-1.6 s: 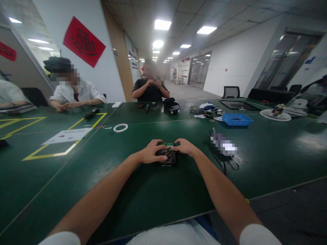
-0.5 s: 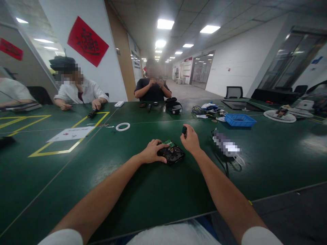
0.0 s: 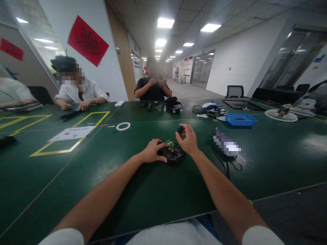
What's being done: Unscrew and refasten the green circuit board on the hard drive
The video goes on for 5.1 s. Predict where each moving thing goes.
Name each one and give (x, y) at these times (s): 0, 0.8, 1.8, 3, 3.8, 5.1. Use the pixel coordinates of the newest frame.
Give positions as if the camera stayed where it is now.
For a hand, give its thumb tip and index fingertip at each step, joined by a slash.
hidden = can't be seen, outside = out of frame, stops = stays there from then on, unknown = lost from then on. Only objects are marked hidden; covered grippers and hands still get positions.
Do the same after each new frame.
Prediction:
left hand: (166, 162)/(170, 145) (167, 162)/(169, 145) (167, 161)/(169, 144) (158, 142)/(162, 141) stops

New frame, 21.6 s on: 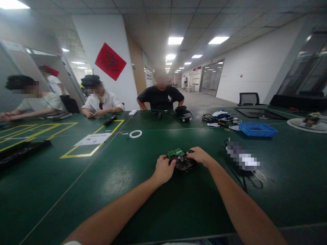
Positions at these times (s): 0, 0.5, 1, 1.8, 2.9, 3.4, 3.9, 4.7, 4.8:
black hard drive: (182, 161) (178, 157) (171, 154) (163, 151) (117, 143) (123, 141) (130, 140) (174, 162) (175, 163)
green circuit board: (176, 153) (175, 148) (170, 145) (165, 144) hidden (130, 144) stops
dark-handled screwdriver: (191, 152) (189, 150) (184, 148) (180, 150) (189, 149) (189, 149) (189, 150) (197, 147) (197, 147)
left hand: (175, 159)/(173, 165) (171, 152)/(173, 154) (162, 146)/(170, 147) (156, 143)/(165, 144) (125, 136)/(123, 140) unknown
right hand: (187, 156)/(188, 156) (185, 153)/(186, 154) (179, 150)/(179, 153) (173, 151)/(173, 150) (181, 148)/(181, 147) (182, 148)/(181, 148) (183, 149)/(182, 149) (192, 145)/(193, 149) (192, 145)/(193, 149)

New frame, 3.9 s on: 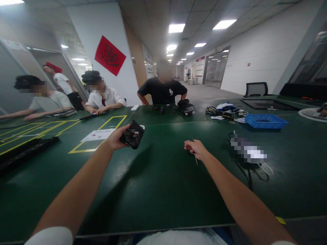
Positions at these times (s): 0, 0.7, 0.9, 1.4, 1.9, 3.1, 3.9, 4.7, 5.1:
black hard drive: (133, 135) (178, 156) (178, 156) (186, 161) (183, 162) stops
green circuit board: (133, 138) (133, 138) (133, 138) (133, 138) (136, 137) hidden (137, 135) (122, 130) (126, 137)
dark-handled screwdriver: (193, 144) (201, 141) stops
left hand: (132, 126)/(137, 130) (174, 141)/(176, 140) (176, 144)/(177, 140) (186, 170)/(188, 146) (138, 138)/(135, 135) unknown
right hand: (186, 143)/(186, 143) (195, 139)/(197, 142) (195, 139)/(196, 143) (196, 141)/(197, 143) stops

